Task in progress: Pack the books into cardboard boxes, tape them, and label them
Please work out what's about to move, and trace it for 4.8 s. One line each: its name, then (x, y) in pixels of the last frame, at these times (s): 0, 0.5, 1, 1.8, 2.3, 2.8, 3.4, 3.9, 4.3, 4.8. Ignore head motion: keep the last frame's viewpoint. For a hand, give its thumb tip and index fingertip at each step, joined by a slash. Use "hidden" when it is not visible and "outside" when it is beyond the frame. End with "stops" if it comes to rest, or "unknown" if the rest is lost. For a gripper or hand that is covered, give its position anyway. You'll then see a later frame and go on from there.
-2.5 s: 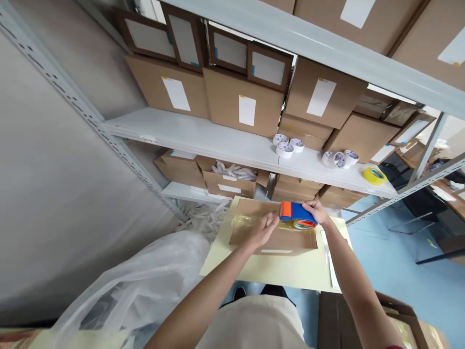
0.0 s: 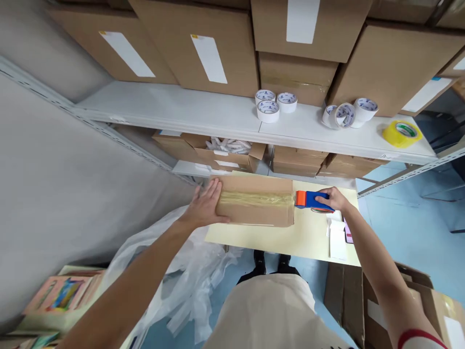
brown cardboard box with white labels: (254, 201) (242, 197) (243, 199) (240, 203) (238, 205) (245, 222) (253, 220) (252, 216) (251, 213) (252, 210)
blue and orange tape dispenser: (313, 201) (305, 201) (301, 207) (312, 223) (314, 228) stops
left hand: (234, 218)/(221, 183) (287, 226)/(281, 191) (290, 223)/(286, 205) (213, 209)/(188, 203) (209, 222)/(210, 215) (217, 207)/(214, 200) (223, 215)/(224, 204) (221, 218)/(221, 209) (220, 216)/(213, 204) (291, 219)/(293, 212)
right hand: (314, 200)/(315, 201) (310, 200)/(308, 203) (298, 204)/(301, 202) (311, 237)/(309, 219) (269, 227)/(283, 198) (285, 214)/(288, 210) (280, 226)/(287, 215) (279, 241)/(290, 230) (287, 237)/(295, 230) (302, 238)/(311, 226)

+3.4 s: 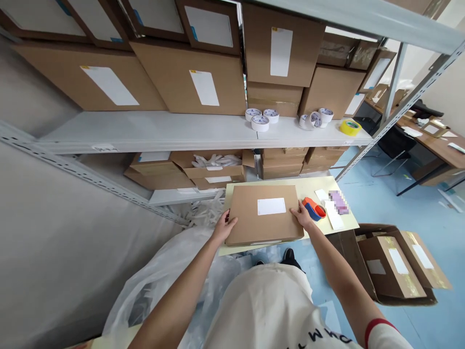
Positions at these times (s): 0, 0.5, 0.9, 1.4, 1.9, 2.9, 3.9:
blue and orange tape dispenser: (314, 208) (314, 208) (314, 208) (312, 208) (312, 206) (319, 228) (315, 237)
left hand: (236, 217)/(232, 209) (236, 220)/(230, 215) (236, 216)/(225, 209) (297, 201)/(296, 196) (307, 192)/(300, 191) (320, 202)/(317, 215) (293, 206)/(291, 201)
right hand: (290, 208)/(292, 200) (292, 222)/(296, 213) (297, 217)/(300, 212) (307, 219)/(310, 208) (316, 212)/(313, 206) (325, 235)/(320, 228) (315, 238)/(307, 242)

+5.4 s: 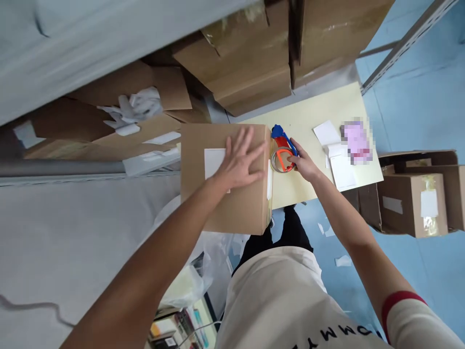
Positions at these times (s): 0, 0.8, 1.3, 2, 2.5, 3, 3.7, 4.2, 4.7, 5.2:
brown cardboard box with white labels: (225, 177) (231, 170) (232, 174) (229, 176) (227, 177) (235, 165) (232, 160) (218, 157) (210, 159) (207, 162)
blue and orange tape dispenser: (283, 151) (297, 232) (295, 205) (292, 160) (287, 222) (282, 131) (295, 226) (284, 150) (285, 170) (246, 228)
left hand: (265, 166)/(263, 136) (276, 161)/(265, 126) (261, 152)/(240, 122) unknown
right hand: (287, 161)/(288, 138) (300, 243)/(298, 210) (286, 220)/(300, 193) (303, 173)/(292, 149) (288, 236)/(292, 207) (287, 145)/(277, 128) (300, 238)/(296, 210) (290, 164)/(288, 146) (296, 183)/(285, 161) (252, 232)/(238, 210)

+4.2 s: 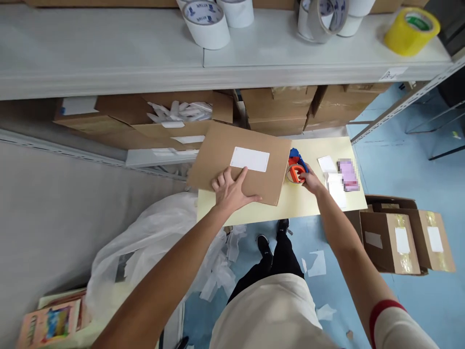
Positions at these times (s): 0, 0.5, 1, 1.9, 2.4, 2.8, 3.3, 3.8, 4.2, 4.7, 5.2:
brown cardboard box with white labels: (241, 163) (235, 163) (237, 163) (233, 166) (233, 166) (233, 166) (233, 165) (245, 179) (246, 181) (240, 176) (242, 174)
blue and orange tape dispenser: (296, 167) (294, 183) (258, 222) (260, 164) (277, 31) stops
left hand: (260, 195)/(245, 167) (268, 197)/(261, 164) (251, 172)/(251, 158) (253, 172)/(245, 160) (268, 9)/(271, 28) (224, 83)/(212, 75) (174, 177)/(190, 181) (201, 178)/(191, 160) (213, 172)/(199, 152) (254, 171)/(247, 151) (326, 184)/(332, 170)
right hand: (301, 178)/(299, 165) (303, 195)/(294, 177) (262, 227)/(254, 206) (276, 196)/(272, 181) (279, 60)/(290, 32) (290, 119)/(297, 93) (273, 200)/(278, 174) unknown

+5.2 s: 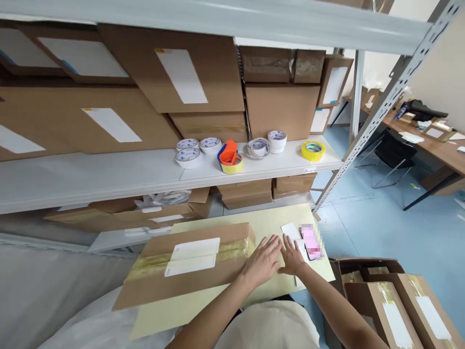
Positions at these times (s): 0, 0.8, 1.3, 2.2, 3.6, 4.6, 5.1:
white adhesive label: (300, 254) (298, 259) (299, 261) (299, 256) (265, 262) outside outside
left hand: (278, 261)/(284, 244) (289, 269)/(286, 259) (290, 260)/(289, 264) (293, 252)/(290, 260) (250, 288)/(251, 286) outside outside
right hand: (277, 273)/(275, 240) (296, 277)/(286, 268) (296, 275)/(300, 257) (290, 257)/(289, 263) (271, 270)/(286, 243) outside outside

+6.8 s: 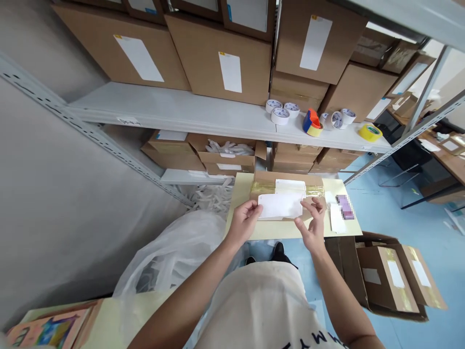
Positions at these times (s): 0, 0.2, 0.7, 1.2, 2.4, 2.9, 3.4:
white adhesive label: (280, 206) (286, 205) (292, 188) (289, 188) (290, 187) (290, 187) (289, 192)
left hand: (264, 205)/(262, 213) (272, 202)/(269, 209) (277, 186)/(270, 179) (275, 185)/(265, 178) (272, 202)/(278, 188) (262, 190)/(249, 178) (260, 185)/(250, 182)
right hand: (294, 218)/(296, 204) (302, 211)/(299, 210) (305, 191)/(302, 189) (300, 189)/(297, 190) (297, 208)/(298, 191) (312, 195)/(319, 186) unknown

